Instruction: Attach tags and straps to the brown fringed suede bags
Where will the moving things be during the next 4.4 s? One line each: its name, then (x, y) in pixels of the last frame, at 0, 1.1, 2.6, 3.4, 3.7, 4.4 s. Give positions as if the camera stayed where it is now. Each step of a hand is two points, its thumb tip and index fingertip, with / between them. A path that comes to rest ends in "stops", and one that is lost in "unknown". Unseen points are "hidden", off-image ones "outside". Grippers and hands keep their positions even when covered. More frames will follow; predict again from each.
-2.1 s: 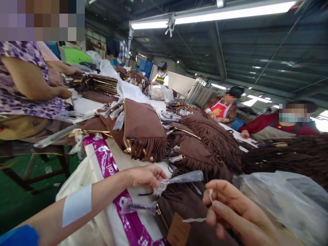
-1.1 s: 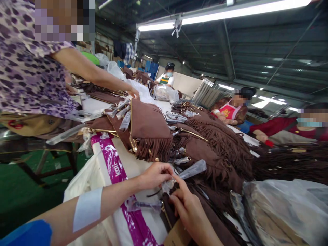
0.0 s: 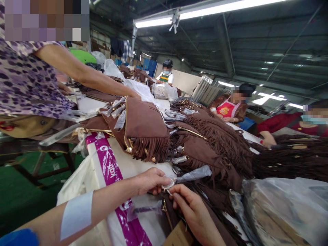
brown cardboard hang tag with string: (179, 236) (177, 238) (177, 238) (177, 239) (176, 240) (174, 226)
brown fringed suede bag with wrapped strap: (196, 222) (195, 225) (193, 225) (192, 227) (191, 228) (193, 225)
left hand: (175, 182)/(167, 186) (176, 183)/(168, 186) (165, 196)/(168, 192) (166, 193)/(168, 191) (164, 195)/(167, 192) (158, 171)/(169, 165)

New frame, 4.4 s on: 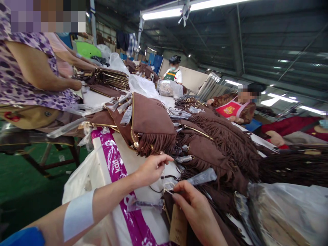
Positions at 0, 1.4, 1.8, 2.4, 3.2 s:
brown cardboard hang tag with string: (178, 224) (184, 214) (186, 216) (184, 196) (183, 174)
brown fringed suede bag with wrapped strap: (197, 227) (197, 227) (197, 227) (197, 227) (199, 214)
left hand: (162, 169)/(174, 163) (176, 185)/(171, 185) (173, 183)/(169, 184) (173, 181)/(168, 180) (170, 179)/(166, 173)
right hand: (175, 195)/(174, 196) (179, 179)/(176, 189) (178, 182)/(179, 193) (185, 179)/(183, 187) (190, 180)/(183, 185)

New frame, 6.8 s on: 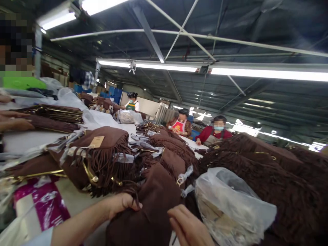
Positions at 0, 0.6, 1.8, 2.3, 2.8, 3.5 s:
brown fringed suede bag: (149, 208) (140, 234) outside outside (161, 245) (165, 241)
left hand: (141, 212)/(145, 209) (130, 202)/(137, 201) outside outside (141, 239)/(154, 245) (153, 240)/(166, 244)
right hand: (178, 216)/(172, 218) outside/(177, 209) outside outside outside outside

